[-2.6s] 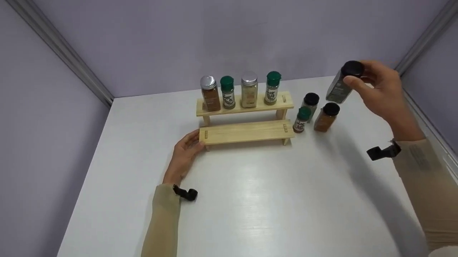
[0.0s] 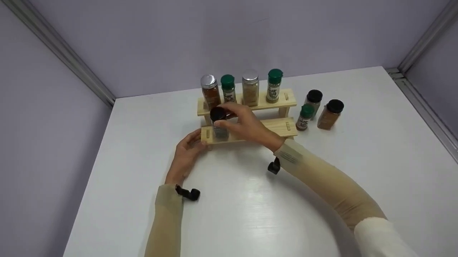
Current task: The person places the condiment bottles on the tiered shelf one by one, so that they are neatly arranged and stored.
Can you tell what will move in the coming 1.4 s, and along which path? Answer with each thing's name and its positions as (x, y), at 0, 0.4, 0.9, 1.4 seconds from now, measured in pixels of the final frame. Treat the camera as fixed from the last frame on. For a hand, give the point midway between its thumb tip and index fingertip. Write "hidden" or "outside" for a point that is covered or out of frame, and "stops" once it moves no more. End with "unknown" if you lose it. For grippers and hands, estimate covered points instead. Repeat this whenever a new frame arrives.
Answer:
right hand: (215, 117) (213, 117) (213, 117) (239, 108)

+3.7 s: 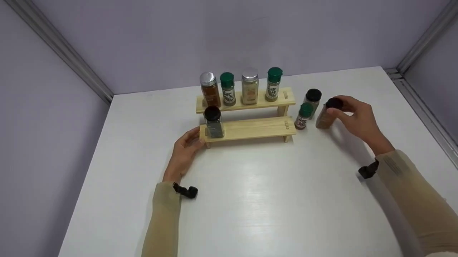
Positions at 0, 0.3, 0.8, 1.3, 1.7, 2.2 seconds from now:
black-capped jar of brown spice: (328, 114) (335, 107) (338, 95) (316, 92) (296, 89) (270, 91)
right hand: (330, 104) (336, 97) (341, 83) (317, 79) (296, 76) (267, 80)

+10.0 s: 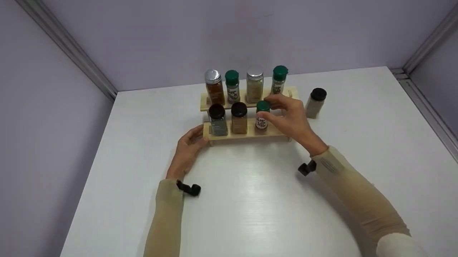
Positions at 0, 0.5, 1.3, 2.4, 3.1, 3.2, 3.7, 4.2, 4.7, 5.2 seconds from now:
black-capped jar of pale spice: (316, 104) (316, 104) (316, 104) (316, 104) (316, 104) (316, 104) (315, 104) (315, 104) (317, 103) (327, 97)
right hand: (260, 108) (259, 109) (263, 109) (307, 87) (315, 90) (316, 91) (315, 94) (314, 95) (317, 93) (326, 88)

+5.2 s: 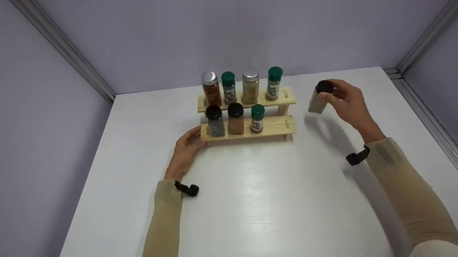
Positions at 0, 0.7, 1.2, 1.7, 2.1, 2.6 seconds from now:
black-capped jar of pale spice: (321, 97) (317, 99) (303, 101) (290, 107) (282, 111) (278, 114)
right hand: (321, 88) (318, 90) (302, 92) (289, 98) (281, 103) (278, 106)

